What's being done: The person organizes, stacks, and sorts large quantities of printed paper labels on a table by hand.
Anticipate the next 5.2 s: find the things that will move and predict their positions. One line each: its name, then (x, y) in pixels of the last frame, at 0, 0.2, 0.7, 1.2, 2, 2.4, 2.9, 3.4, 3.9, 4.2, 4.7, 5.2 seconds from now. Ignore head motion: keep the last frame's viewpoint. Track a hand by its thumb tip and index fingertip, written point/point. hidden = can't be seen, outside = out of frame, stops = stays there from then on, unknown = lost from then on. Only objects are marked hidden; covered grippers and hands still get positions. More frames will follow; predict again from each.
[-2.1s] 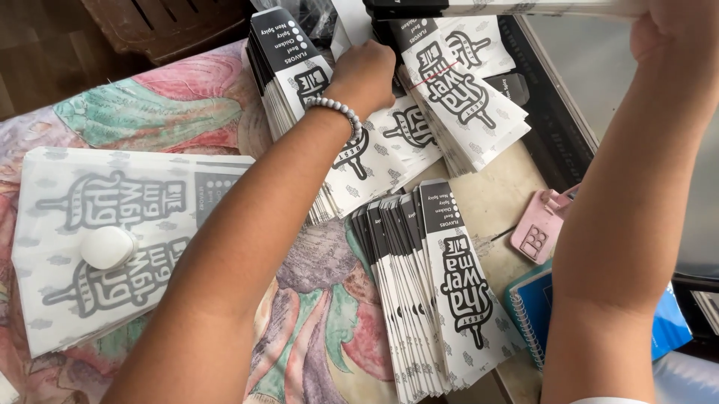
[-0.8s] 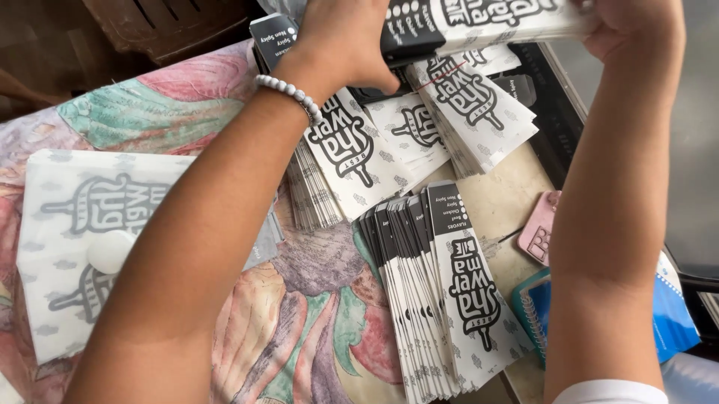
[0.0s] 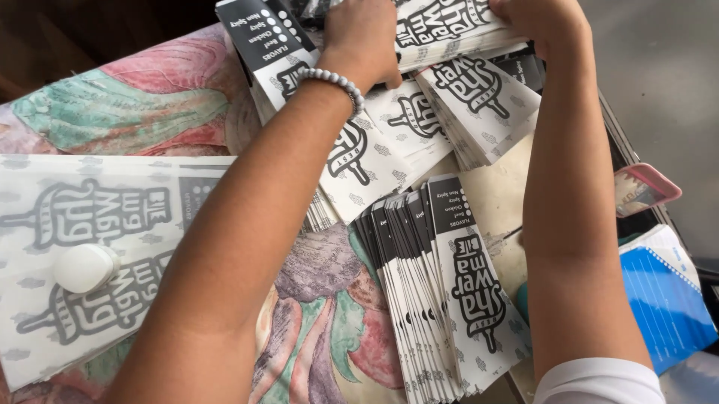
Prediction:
stack of printed shawarma wrappers: (444, 28) (440, 31) (445, 31) (445, 35) (417, 18) stops
stack of printed shawarma wrappers: hidden hidden hidden hidden (30, 208) (30, 208) outside (9, 293) (25, 273) (45, 272) (23, 253) outside
left hand: (396, 87)/(385, 36) (399, 84)/(388, 34) (417, 76)/(397, 31) (432, 72)/(403, 34) unknown
right hand: (495, 5)/(527, 13) (508, 6)/(553, 7) (441, 125)/(505, 46) (435, 121)/(482, 54) (461, 75)/outside (22, 240)/outside outside outside outside outside (17, 257)/(48, 225) outside

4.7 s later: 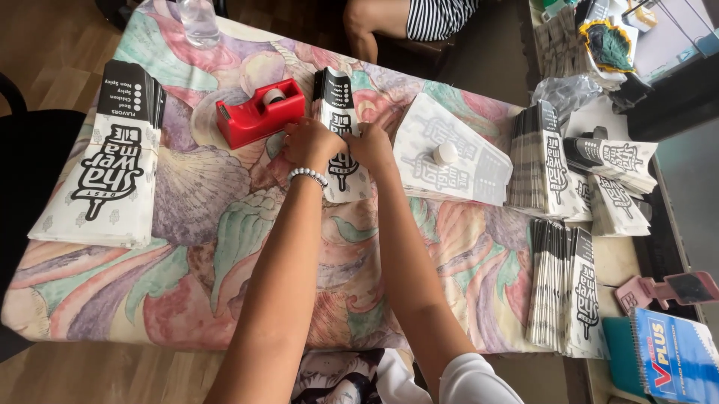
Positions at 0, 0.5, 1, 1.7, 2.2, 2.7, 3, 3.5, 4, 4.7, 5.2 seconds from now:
stack of printed shawarma wrappers: (339, 135) (348, 124) (367, 142) (376, 151) (380, 148) (380, 150) (376, 156) (374, 159) (375, 180) (394, 197) (439, 188)
left hand: (330, 148)/(308, 130) (356, 139)/(339, 124) (369, 167)/(345, 145) (388, 185)/(369, 143) (395, 180)/(369, 148) (401, 162)/(377, 138) (401, 146)/(385, 152) (402, 141)/(383, 153) (388, 188)/(400, 119) (411, 172)/(415, 137) (461, 162)/(457, 130)
right hand: (343, 134)/(358, 130) (343, 123)/(353, 118) (378, 170)/(391, 135) (383, 184)/(391, 150) (396, 170)/(404, 131) (398, 167)/(392, 144) (403, 165)/(396, 134) (397, 175)/(385, 148) (403, 175)/(389, 191) (463, 243)/(445, 238) (498, 229)/(482, 233)

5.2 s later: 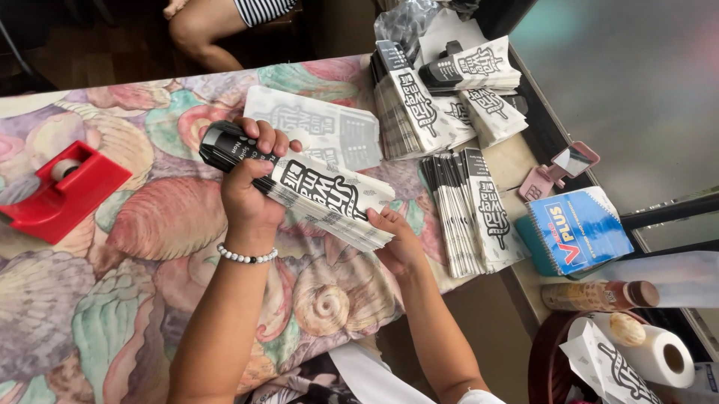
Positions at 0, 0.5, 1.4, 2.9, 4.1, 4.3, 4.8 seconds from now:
stack of printed shawarma wrappers: (298, 185) (365, 196) (357, 222) (330, 233) (340, 236) stops
left hand: (270, 167)/(249, 136) (204, 144)/(287, 128) (359, 243)/(371, 226) (294, 247)/(284, 230) (327, 268)/(333, 205) (327, 269)/(329, 217) (328, 267)/(329, 215)
right hand: (365, 203)/(355, 211) (431, 202)/(428, 200) (422, 229)/(378, 244) (383, 229)/(385, 214) (387, 220)/(389, 219) (391, 210)/(390, 220) (401, 220)/(397, 224)

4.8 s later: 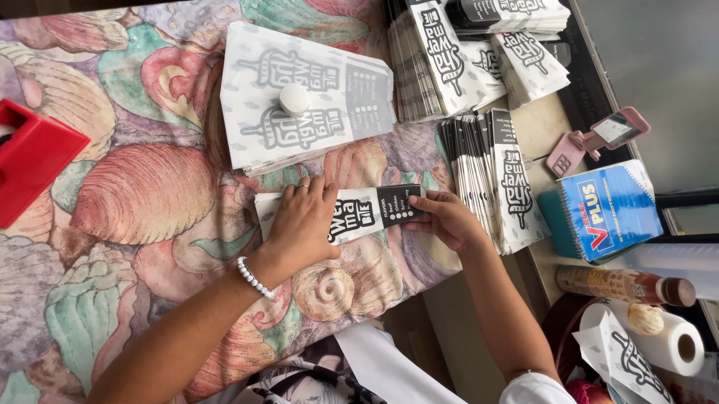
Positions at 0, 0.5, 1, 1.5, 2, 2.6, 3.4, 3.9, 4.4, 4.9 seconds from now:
stack of printed shawarma wrappers: (343, 214) (340, 215) (338, 215) (544, 86) (548, 37) (548, 41) (526, 56) (530, 55) (529, 55) (521, 58)
left hand: (329, 251)/(330, 192) (327, 251)/(331, 190) (332, 253)/(327, 191) (397, 125)/(381, 90) (402, 47)/(482, 31) (506, 47)/(505, 53) (526, 95)/(520, 32) (503, 107)/(530, 40) (502, 103)/(534, 39) (514, 106)/(558, 50)
right hand: (412, 199)/(405, 201) (414, 198)/(410, 203) (406, 191)/(403, 183) (680, 36)/(671, 38) outside (594, 28)/(595, 30) (571, 38)/(589, 34) (497, 105)/(582, 54) (501, 104)/(573, 51) (505, 98)/(570, 49)

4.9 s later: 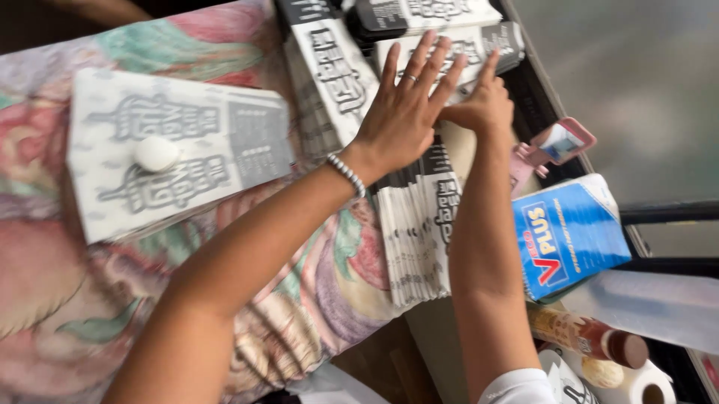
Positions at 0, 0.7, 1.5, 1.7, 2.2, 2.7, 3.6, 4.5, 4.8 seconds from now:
stack of printed shawarma wrappers: (421, 11) (421, 11) (421, 11) (421, 11) (421, 11) (421, 11) (421, 11) (443, 8) (440, 10)
thick rubber-banded bundle of wrappers: hidden outside outside outside outside outside (459, 23) outside outside
left hand: (429, 126)/(461, 60) outside outside outside outside (116, 282)/(119, 264) (113, 285)/(116, 275) (416, 10)/outside (401, 11)/(393, 14)
right hand: (435, 109)/(502, 48) outside outside outside (20, 345)/outside (514, 35)/(491, 10) (489, 34)/(491, 35) outside outside

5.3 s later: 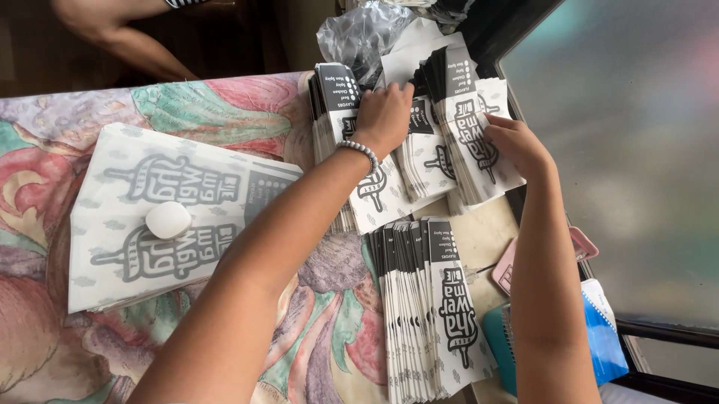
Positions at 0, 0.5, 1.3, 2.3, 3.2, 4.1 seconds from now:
thick rubber-banded bundle of wrappers: (466, 126) (466, 127) (464, 120) (466, 160) stops
loose fanned stack of wrappers: (427, 306) (427, 306) (427, 306) (427, 306) (415, 305) (127, 359)
left hand: (410, 108)/(407, 103) (445, 182)/(437, 157) (439, 196)/(439, 159) outside outside outside/(96, 378)
right hand: (479, 136)/(479, 114) (470, 139)/(469, 114) (444, 173)/(494, 112) (393, 309)/(469, 263) (373, 310)/(427, 274) outside/(166, 305)

